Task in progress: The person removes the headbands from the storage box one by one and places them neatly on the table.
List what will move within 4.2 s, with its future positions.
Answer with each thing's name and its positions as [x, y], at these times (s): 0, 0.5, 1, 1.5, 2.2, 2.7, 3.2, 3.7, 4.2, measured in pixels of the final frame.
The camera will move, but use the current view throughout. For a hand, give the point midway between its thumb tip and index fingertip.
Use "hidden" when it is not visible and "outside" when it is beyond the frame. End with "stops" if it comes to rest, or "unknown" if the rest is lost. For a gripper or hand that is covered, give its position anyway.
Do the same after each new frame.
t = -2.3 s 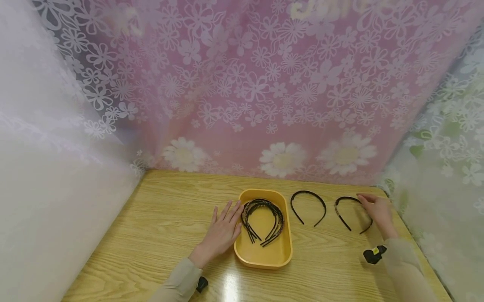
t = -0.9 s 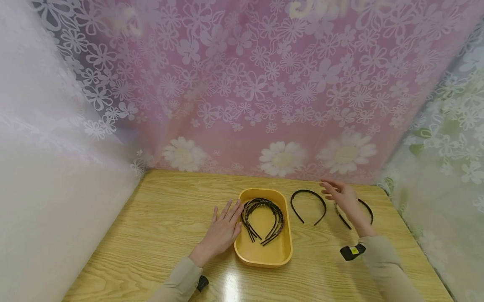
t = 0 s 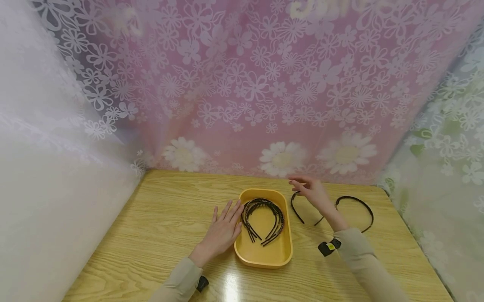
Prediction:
black toothed headband: [263, 221] [263, 221] [263, 221] [263, 221] [263, 221] [263, 222] [264, 219] [267, 211] [270, 205]
right hand: [295, 179] [280, 189] [272, 196] [271, 202] [273, 202] [274, 203] [276, 201] [281, 192] [287, 187]

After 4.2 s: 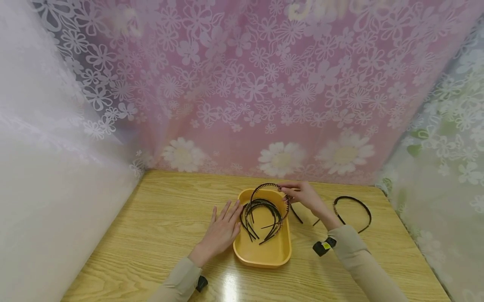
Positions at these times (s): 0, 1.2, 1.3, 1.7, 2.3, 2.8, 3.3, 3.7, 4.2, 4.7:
black toothed headband: [269, 205] [298, 201] [302, 201] [313, 202] [320, 210] [318, 222] [313, 236] [312, 245] [316, 251] [316, 252]
right hand: [285, 187] [315, 183] [318, 183] [328, 184] [334, 190] [329, 200] [321, 212] [318, 220] [321, 227] [320, 229]

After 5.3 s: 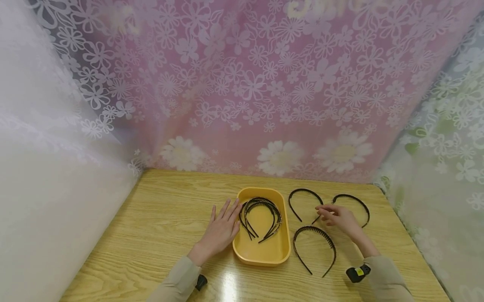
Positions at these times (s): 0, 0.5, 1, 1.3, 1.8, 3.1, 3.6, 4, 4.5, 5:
black toothed headband: [261, 220] [261, 220] [261, 220] [261, 220] [261, 220] [261, 220] [261, 222] [261, 232] stops
black toothed headband: hidden hidden hidden [260, 218] [260, 218] [260, 218] [261, 220] [261, 223] [262, 227] [262, 228]
black toothed headband: hidden hidden hidden [257, 222] [257, 222] [257, 222] [257, 223] [258, 227] [257, 231] [258, 232]
right hand: [322, 208] [319, 199] [304, 192] [298, 190] [285, 189] [267, 198] [267, 204] [267, 210] [266, 212] [269, 216]

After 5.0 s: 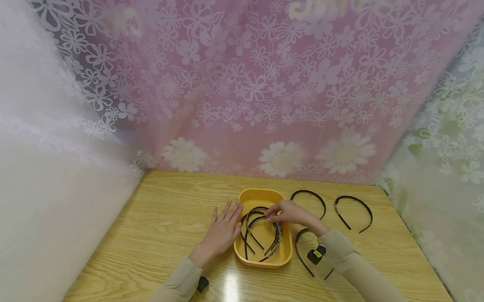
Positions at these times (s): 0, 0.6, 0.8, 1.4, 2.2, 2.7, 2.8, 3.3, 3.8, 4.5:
black toothed headband: [264, 237] [265, 235] [266, 235] [273, 230] [278, 217] [279, 218] [279, 219] [283, 220] [292, 220] [305, 222]
right hand: [271, 218] [275, 214] [276, 213] [280, 206] [287, 193] [287, 194] [287, 195] [290, 196] [300, 196] [313, 197]

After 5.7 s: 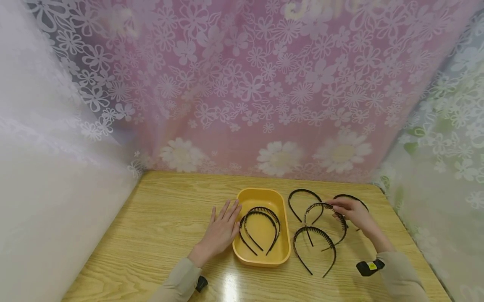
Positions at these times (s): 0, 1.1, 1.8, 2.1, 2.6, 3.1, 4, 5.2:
black toothed headband: [326, 226] [345, 235] [359, 247] [361, 250] [363, 254] stops
right hand: [334, 203] [352, 211] [360, 220] [360, 223] [361, 227] [363, 230] [361, 224] [335, 210]

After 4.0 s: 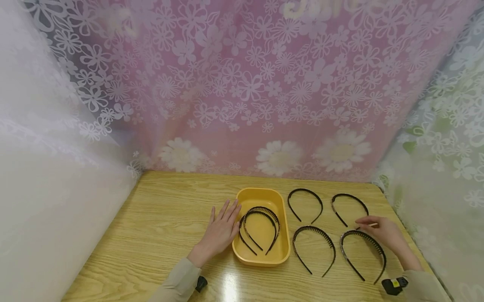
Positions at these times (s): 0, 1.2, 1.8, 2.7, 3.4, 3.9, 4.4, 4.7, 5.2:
right hand: [361, 223] [335, 210] [319, 209] [294, 217] [288, 221] stops

